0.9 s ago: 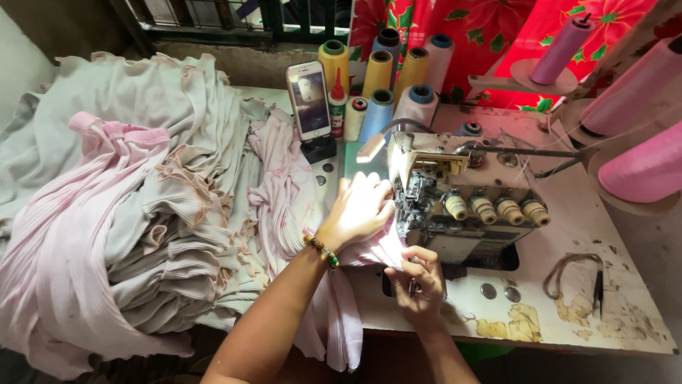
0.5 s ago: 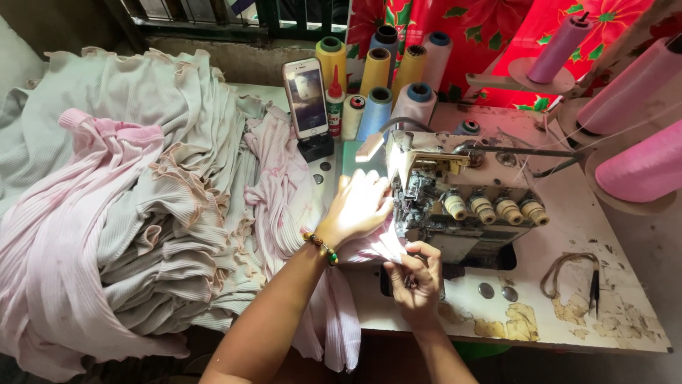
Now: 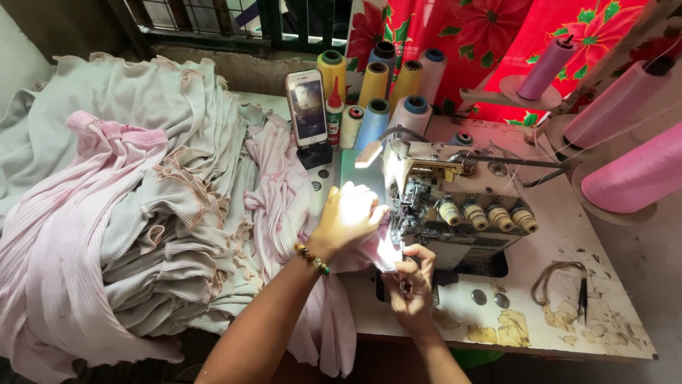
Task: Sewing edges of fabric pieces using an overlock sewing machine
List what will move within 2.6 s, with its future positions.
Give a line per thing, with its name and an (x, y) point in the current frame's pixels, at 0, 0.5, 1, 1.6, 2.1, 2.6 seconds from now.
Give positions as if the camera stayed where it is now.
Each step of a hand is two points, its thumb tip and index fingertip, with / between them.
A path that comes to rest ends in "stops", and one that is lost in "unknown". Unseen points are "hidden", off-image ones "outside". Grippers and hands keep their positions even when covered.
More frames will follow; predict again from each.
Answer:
left hand: (385, 207)/(370, 214) (386, 225)/(367, 241) (407, 276)/(395, 279) (390, 264)/(378, 269) (378, 242)/(366, 244) (395, 287)/(386, 283)

